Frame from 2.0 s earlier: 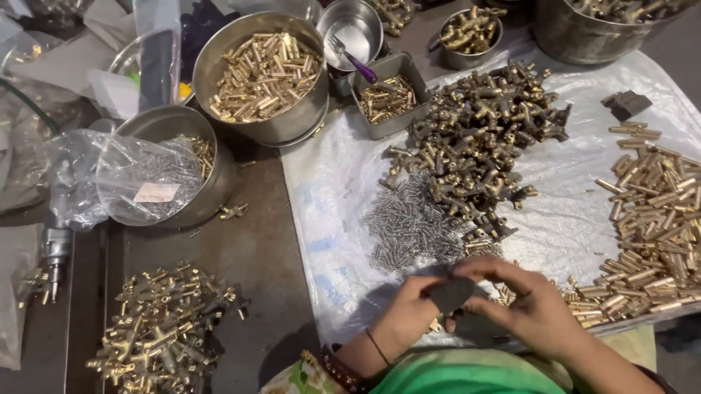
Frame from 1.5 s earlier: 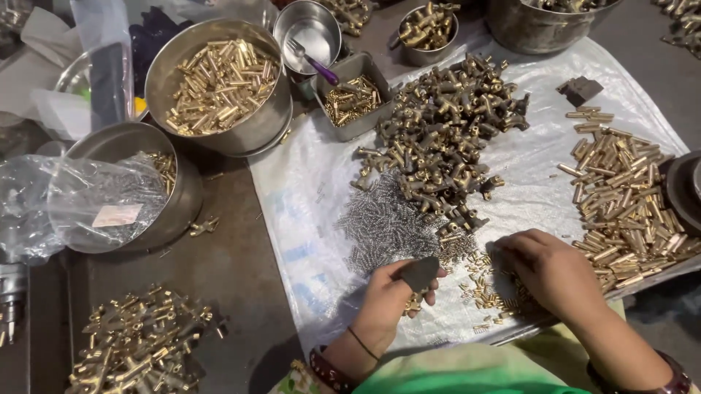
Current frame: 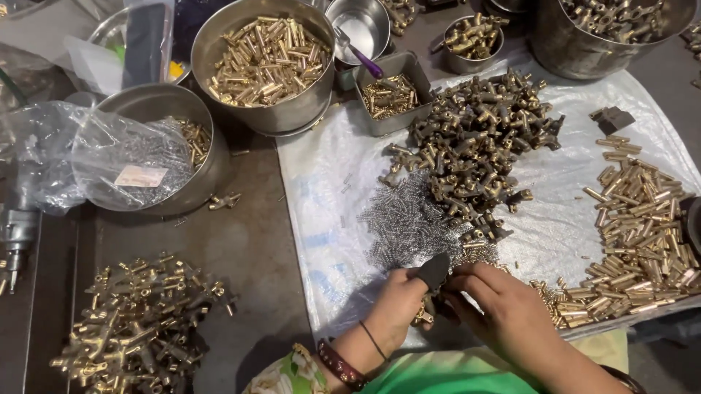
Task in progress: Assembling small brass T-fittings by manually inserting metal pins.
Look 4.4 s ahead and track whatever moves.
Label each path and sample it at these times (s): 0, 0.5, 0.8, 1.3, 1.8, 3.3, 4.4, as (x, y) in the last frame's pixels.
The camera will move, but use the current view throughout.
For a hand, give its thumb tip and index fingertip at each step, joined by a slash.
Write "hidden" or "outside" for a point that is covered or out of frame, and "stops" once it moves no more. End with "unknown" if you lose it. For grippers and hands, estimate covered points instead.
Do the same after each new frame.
brass T-fitting: (425, 309) (442, 323) (435, 313) (429, 306) (424, 299) hidden hidden
brass T-fitting: hidden (505, 219) (508, 221) (439, 281) (431, 246) (421, 264) (421, 244)
left hand: (436, 267)/(442, 283) (460, 290)/(463, 296) (437, 291)/(459, 283) (455, 300)/(459, 273) (429, 266)/(443, 246) (434, 275)/(434, 263) (422, 274)/(434, 245)
right hand: (454, 305)/(453, 287) (510, 233)/(513, 200) (516, 228)/(520, 213) (505, 248)/(495, 234) (524, 287)/(518, 267) (487, 248)/(485, 236) (495, 240)/(489, 227)

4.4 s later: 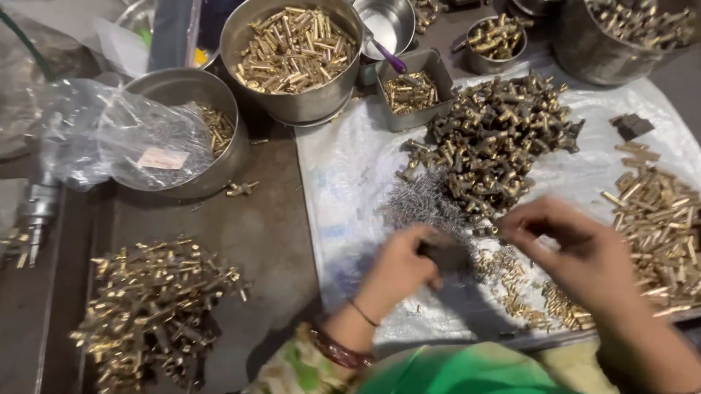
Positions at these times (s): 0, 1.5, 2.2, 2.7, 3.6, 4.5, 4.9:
brass T-fitting: (436, 241) (405, 256) (425, 267) (409, 268) hidden hidden hidden
brass T-fitting: hidden hidden hidden (509, 228) (414, 261) (441, 251) (445, 248)
left hand: (436, 270)/(449, 242) (399, 230)/(419, 252) (421, 239)/(430, 261) (404, 231)/(417, 261) (413, 269)/(421, 252) (449, 265)/(460, 249) (440, 271)/(461, 248)
right hand: (513, 238)/(507, 225) (436, 319)/(422, 304) (442, 268)/(443, 255) (519, 232)/(521, 224) (451, 271)/(439, 248) (608, 193)/(622, 177) (491, 247)/(481, 238)

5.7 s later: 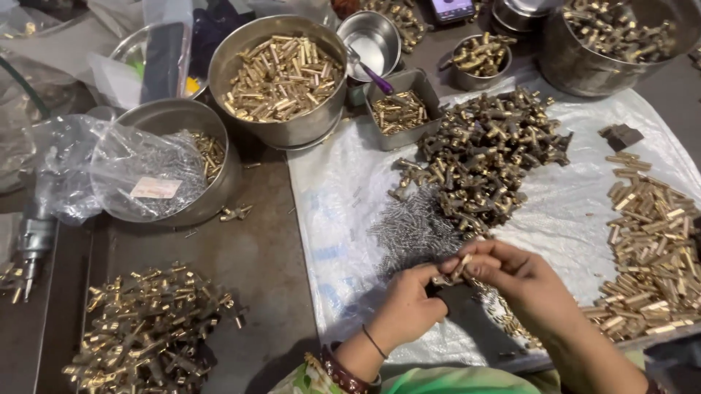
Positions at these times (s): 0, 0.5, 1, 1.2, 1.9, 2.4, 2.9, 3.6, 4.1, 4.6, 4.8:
brass T-fitting: (447, 279) (446, 287) (442, 293) (417, 284) (428, 295) (423, 300) (431, 309) (409, 299) hidden hidden hidden
brass T-fitting: hidden hidden hidden hidden hidden hidden hidden (421, 256) (441, 291) (433, 287) (427, 283)
left hand: (443, 298)/(453, 281) (443, 305)/(458, 281) (452, 274)/(462, 295) (413, 244)/(432, 284) (422, 260)/(440, 283) (424, 265)/(441, 285) (437, 265)/(454, 290) (423, 266)/(435, 262) (449, 305)/(460, 284) (441, 299)/(448, 278) (448, 291)/(441, 283)
right hand: (474, 264)/(459, 254) (471, 281)/(458, 269) (500, 265)/(494, 240) (488, 278)/(486, 267) (460, 298)/(456, 282) (446, 308)/(444, 292) (470, 286)/(469, 275) (485, 269)/(480, 253) (471, 289)/(467, 277) (466, 283)/(462, 270) (609, 194)/(629, 203)

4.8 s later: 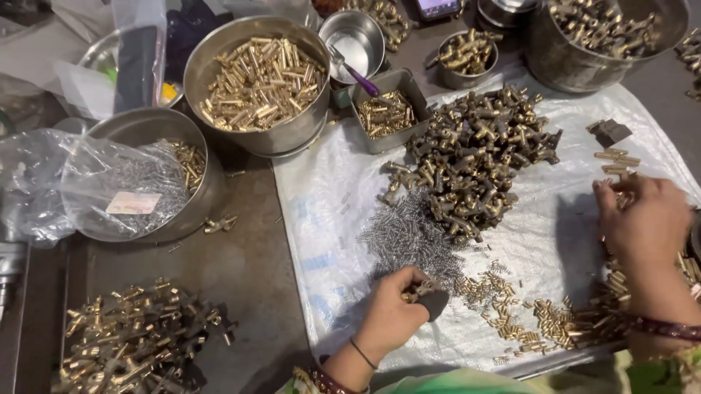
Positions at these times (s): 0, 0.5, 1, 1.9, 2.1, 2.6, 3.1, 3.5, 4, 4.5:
brass T-fitting: (419, 290) (430, 288) (432, 303) (412, 304) (409, 308) (424, 310) (412, 308) hidden hidden hidden
brass T-fitting: hidden hidden hidden hidden hidden hidden hidden (498, 225) (397, 284) (317, 250)
brass cylindrical pin: (602, 184) (522, 243) (445, 296) hidden hidden hidden hidden hidden hidden hidden
left hand: (440, 298)/(433, 290) (442, 302)/(450, 285) (435, 320)/(446, 307) (418, 276)/(435, 292) (417, 274)/(431, 295) (427, 268)/(443, 293) (412, 289)/(426, 287) (131, 300)/(111, 297) (395, 304)/(410, 267) (333, 260)/(334, 241)
right hand: (599, 191)/(619, 200) (516, 248)/(506, 235) (456, 293)/(447, 286) (501, 258)/(496, 243) (500, 254)/(491, 238) (455, 304)/(453, 291) (443, 304)/(447, 295) (497, 231)/(506, 214) (441, 259)/(440, 244) (359, 222)/(353, 214)

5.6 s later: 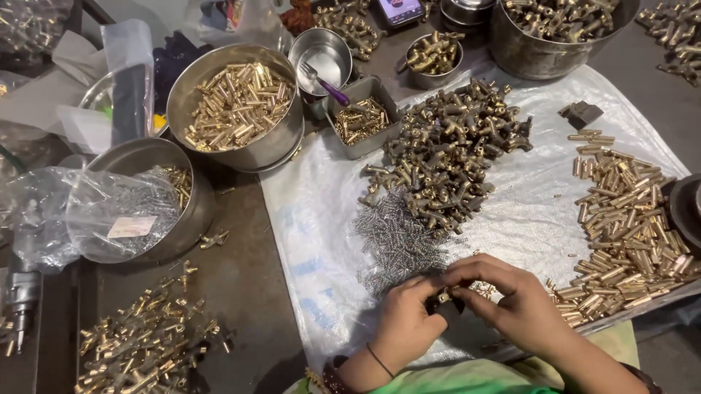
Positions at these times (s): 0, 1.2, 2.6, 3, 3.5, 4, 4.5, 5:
brass T-fitting: (441, 297) (441, 283) (419, 301) (425, 297) (425, 300) (426, 311) (425, 319) hidden
brass T-fitting: hidden hidden hidden hidden hidden hidden (481, 192) (441, 251)
left hand: (441, 311)/(447, 284) (441, 307)/(452, 283) (420, 278)/(436, 304) (422, 259)/(439, 297) (416, 265)/(432, 293) (424, 277)/(434, 303) (429, 279)/(438, 309) (431, 304)/(432, 263)
right hand: (459, 297)/(449, 281) (478, 270)/(471, 263) (522, 271)/(519, 256) (489, 281)/(490, 266) (439, 305)/(436, 288) (439, 309)/(439, 297) (488, 206)/(484, 181) (465, 258)/(464, 238)

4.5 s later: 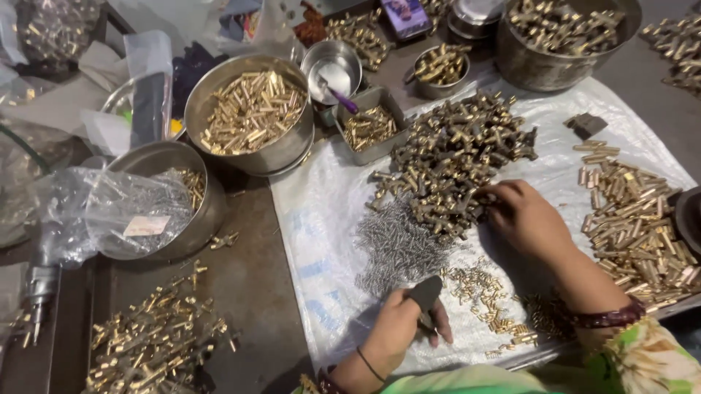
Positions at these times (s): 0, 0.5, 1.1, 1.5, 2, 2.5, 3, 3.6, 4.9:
brass T-fitting: (484, 200) (444, 257) (434, 299) (431, 299) (436, 301) (434, 299) (431, 299) (414, 312) (413, 319)
brass cylindrical pin: hidden hidden hidden hidden (550, 182) (444, 285) (430, 293) hidden hidden
left hand: (431, 285)/(440, 315) (433, 310)/(435, 270) (438, 321)/(451, 297) (439, 316)/(449, 301) (433, 324)/(452, 303) (432, 320)/(446, 299) (432, 324)/(440, 318) (417, 278)/(428, 312) (422, 286)/(436, 308)
right hand: (491, 214)/(487, 189) (468, 265)/(467, 245) (453, 288)/(446, 277) (511, 228)/(520, 203) (551, 188)/(551, 181) (449, 285)/(440, 284) (437, 294)/(430, 292) (478, 277)/(477, 267) (457, 252)/(456, 246)

